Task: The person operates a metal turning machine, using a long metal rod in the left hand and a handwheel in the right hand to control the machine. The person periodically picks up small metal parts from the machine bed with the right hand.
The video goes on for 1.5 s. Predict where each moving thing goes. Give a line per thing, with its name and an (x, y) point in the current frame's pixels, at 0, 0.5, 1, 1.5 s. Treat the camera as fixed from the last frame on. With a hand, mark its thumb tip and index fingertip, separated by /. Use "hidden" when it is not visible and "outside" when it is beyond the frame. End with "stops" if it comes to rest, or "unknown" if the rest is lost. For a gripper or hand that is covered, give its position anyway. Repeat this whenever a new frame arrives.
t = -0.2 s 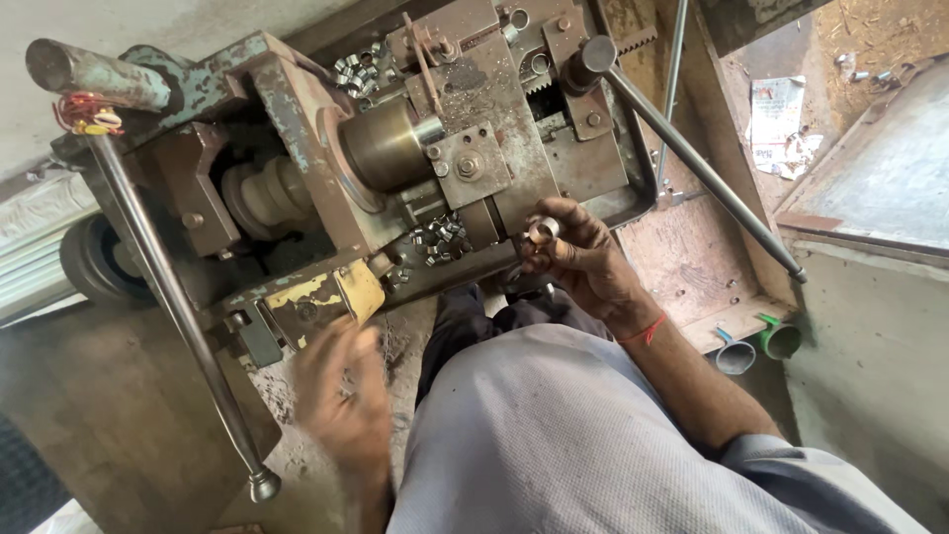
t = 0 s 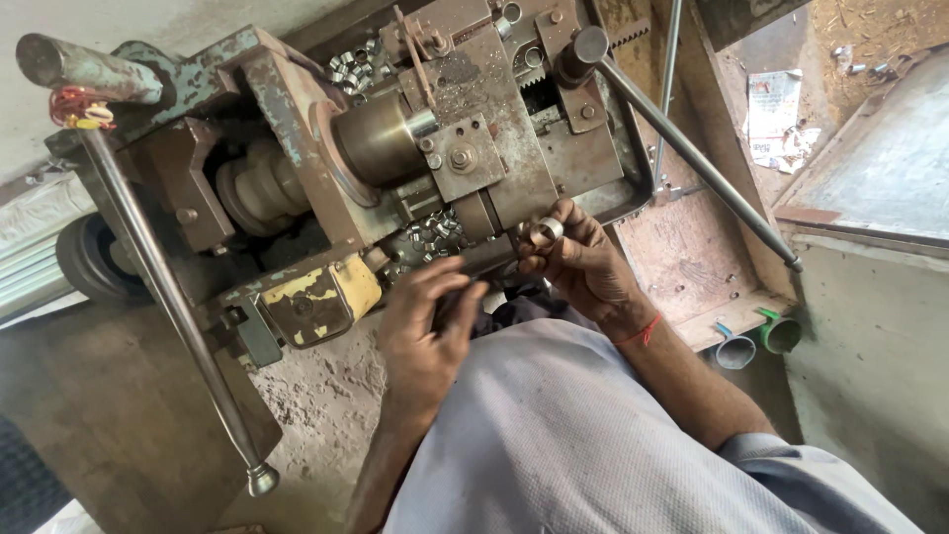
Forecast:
small shiny metal ring: (547, 231) (546, 270) (542, 264) (538, 257)
left hand: (482, 288)/(463, 275) (550, 299)/(535, 261) (542, 294)/(552, 263) (545, 274)/(545, 239)
right hand: (564, 239)/(557, 221) (552, 275)/(541, 277) (543, 284)/(531, 291) (571, 256)/(570, 261)

